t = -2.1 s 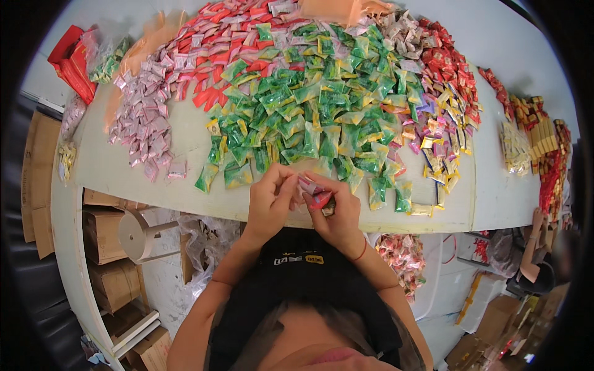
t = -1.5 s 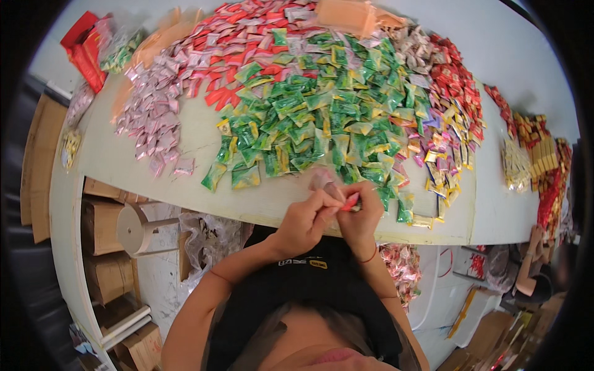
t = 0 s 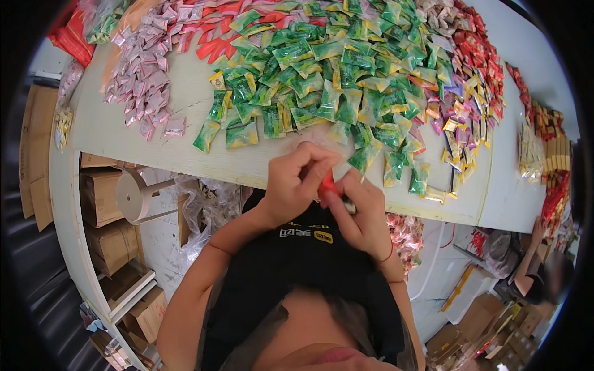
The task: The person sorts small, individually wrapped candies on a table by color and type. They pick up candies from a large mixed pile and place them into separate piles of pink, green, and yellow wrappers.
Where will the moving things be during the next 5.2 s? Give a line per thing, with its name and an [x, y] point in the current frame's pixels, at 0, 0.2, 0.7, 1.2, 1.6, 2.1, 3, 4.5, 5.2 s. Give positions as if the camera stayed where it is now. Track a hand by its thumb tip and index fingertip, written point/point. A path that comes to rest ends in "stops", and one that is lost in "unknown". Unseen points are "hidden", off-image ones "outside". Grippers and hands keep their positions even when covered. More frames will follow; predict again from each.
sheer peach drawstring pouch: [322, 148] [343, 140] [342, 151] [348, 188] [353, 189] [338, 188] [354, 162] [354, 129] [346, 127]
bright red candy: [327, 184] [343, 154] [348, 150] hidden hidden hidden hidden hidden hidden
green and yellow candy: [348, 204] [365, 191] [373, 174] [384, 187] [394, 201] [351, 190] [347, 165] [352, 133] [342, 131]
dark red printed candy packet: hidden hidden hidden hidden hidden hidden hidden [452, 42] [435, 28]
left hand: [331, 165]/[334, 159] [336, 174]/[339, 169] [352, 206]/[354, 202] [337, 173]/[339, 171] [344, 198]/[362, 171] [334, 199]/[360, 167] [331, 171]/[358, 134] [337, 147]/[356, 113] [325, 150]/[342, 108]
right hand: [331, 191]/[334, 191] [342, 177]/[346, 179] [343, 159]/[365, 170] [362, 185]/[371, 178] [395, 205]/[405, 176] [354, 195]/[367, 182] [449, 144]/[455, 137] [452, 49]/[449, 35] [437, 37]/[435, 24]

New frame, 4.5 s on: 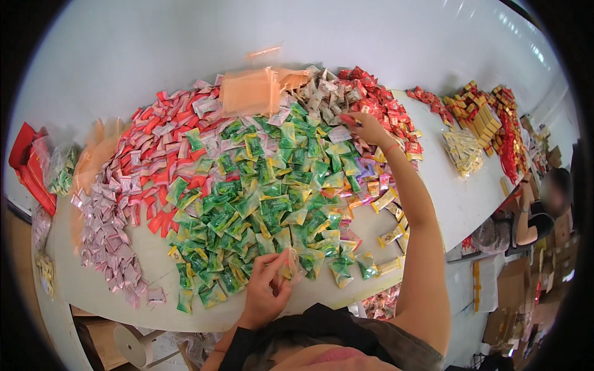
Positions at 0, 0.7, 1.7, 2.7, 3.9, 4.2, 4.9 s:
sheer peach drawstring pouch: [291, 265] [282, 272] [285, 294] [290, 297] [295, 297] [281, 281] [300, 287]
green and yellow candy: [291, 269] [281, 276] [282, 292] hidden hidden hidden hidden
dark red printed candy packet: [349, 121] [331, 114] [313, 297] [321, 299] [329, 301] [329, 296] [302, 292]
yellow wrapped candy: hidden hidden [328, 294] [334, 293] [345, 296] [355, 302] [345, 297]
left hand: [285, 283]/[287, 254] [275, 292]/[272, 263] [282, 301]/[283, 269] [280, 313]/[286, 283] [287, 302]/[300, 281] [299, 302]/[304, 275] [324, 311]/[335, 288]
right hand: [351, 128]/[344, 116] [336, 121]/[330, 109] [310, 297]/[295, 288] [331, 290]/[317, 288] [324, 309]/[317, 295] [322, 306]/[326, 292] [328, 296]/[329, 290]

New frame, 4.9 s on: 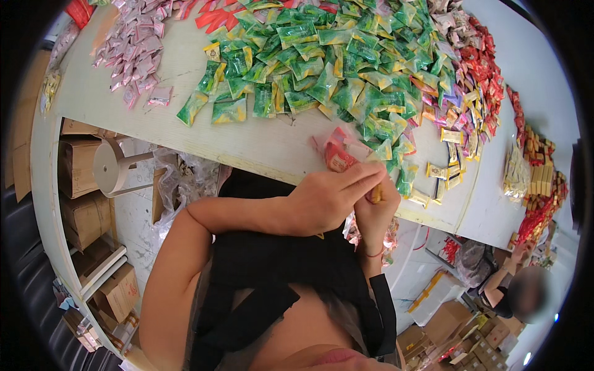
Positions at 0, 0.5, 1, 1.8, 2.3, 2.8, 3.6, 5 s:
sheer peach drawstring pouch: [340, 150] [323, 140] [334, 147] [324, 140] [340, 146] [342, 153] [345, 167] hidden
dark red printed candy packet: [339, 157] [321, 137] [335, 152] [334, 154] [334, 155] [337, 159] hidden hidden
yellow wrapped candy: [375, 194] [381, 190] [377, 191] [372, 177] [375, 189] [366, 195] [350, 152] hidden
left hand: [350, 194]/[384, 172] [339, 177]/[371, 142] [345, 191]/[383, 169] [339, 181]/[370, 146] [340, 193]/[385, 171] [342, 198]/[386, 177] [327, 166]/[353, 143] [116, 55]/[108, 47]
right hand: [358, 181]/[365, 175] [354, 174]/[370, 165] [358, 171]/[376, 166] [350, 178]/[374, 150] [370, 194]/[386, 174] [365, 200]/[376, 192] [361, 180]/[366, 176] [424, 255]/[421, 256]

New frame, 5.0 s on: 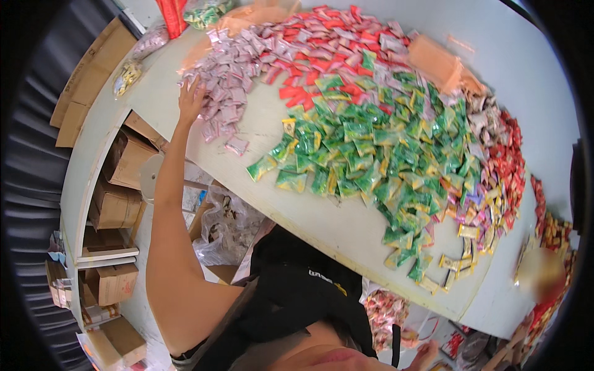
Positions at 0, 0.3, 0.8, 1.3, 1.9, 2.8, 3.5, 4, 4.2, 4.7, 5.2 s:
stack of peach mesh pouches: [436, 63] [436, 63] [436, 63] [436, 63] [436, 63] [436, 63] [441, 70] [438, 33] [398, 1] [249, 87] [243, 94]
pile of pale pink candies: [225, 88] [221, 84] [246, 88] [279, 88] [312, 83] [318, 90] [307, 77] stops
left hand: [203, 88]/[198, 76] [197, 64]/[195, 60] [231, 49]/[237, 47] [261, 41]/[261, 40] [293, 34]/[293, 38] [316, 22]/[320, 23] [445, 75]/[453, 58] [428, 22]/[429, 20] outside [223, 90]/[233, 73] [254, 111]/[249, 100]
right hand: [425, 341]/[422, 342] [443, 338]/[448, 338] [468, 293]/[463, 295] [456, 254]/[451, 255] [456, 255]/[449, 258] [455, 257]/[449, 259] [470, 226]/[467, 229] [452, 229]/[455, 231] [454, 230]/[457, 231] [453, 218]/[448, 220] [313, 156]/[300, 138]

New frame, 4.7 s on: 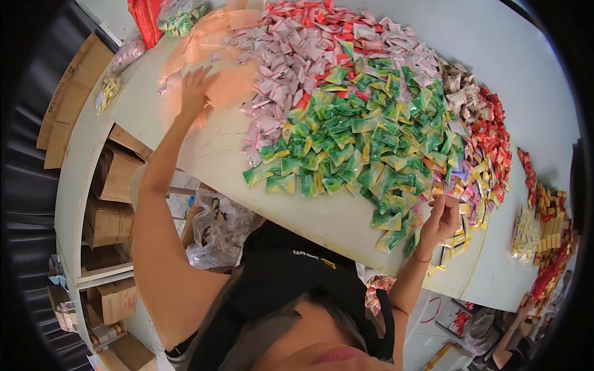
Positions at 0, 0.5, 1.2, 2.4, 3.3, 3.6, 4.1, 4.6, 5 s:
sheer peach drawstring pouch: hidden hidden [207, 100] [223, 128] [220, 126] [243, 140] [319, 184] [347, 196] [335, 194]
bright red candy: hidden hidden hidden [346, 61] [415, 73] [416, 81] [402, 86] [428, 105] [369, 256]
green and yellow candy: hidden hidden hidden hidden hidden hidden hidden [417, 96] [357, 231]
left hand: [204, 91]/[212, 73] [236, 109]/[230, 98] [211, 127]/[205, 130] [233, 153]/[230, 152] [225, 150]/[221, 152] [254, 174]/[248, 173] [332, 213]/[329, 212] [347, 221]/[334, 219] [343, 222]/[341, 216]
right hand: [441, 198]/[437, 200] [295, 147]/[281, 131] [300, 116]/[299, 115] [350, 69]/[359, 63] [397, 77]/[412, 82] [394, 86]/[410, 92] [389, 95]/[400, 94] [401, 100]/[410, 98] [347, 228]/[368, 227]

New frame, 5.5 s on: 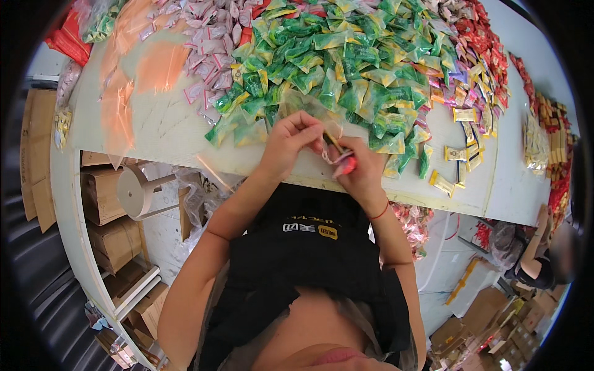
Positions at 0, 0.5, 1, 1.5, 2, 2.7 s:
sheer peach drawstring pouch: [311, 116] [327, 99] [304, 141] [316, 151] [331, 161] [335, 157]
bright red candy: [348, 165] [368, 154] [355, 178] [344, 175] [340, 153] [340, 149]
green and yellow candy: [333, 144] [323, 144] [312, 144] [300, 145] [307, 163] [313, 123]
left hand: [319, 131]/[319, 131] [343, 149]/[344, 143] [330, 161]/[328, 160] [331, 174]/[326, 171] [346, 194]/[341, 189] [337, 168]/[329, 165]
right hand: [335, 153]/[340, 143] [354, 147]/[359, 120] [340, 172]/[342, 133] [340, 185]/[344, 159] [351, 176]/[358, 148] [374, 178]/[386, 150]

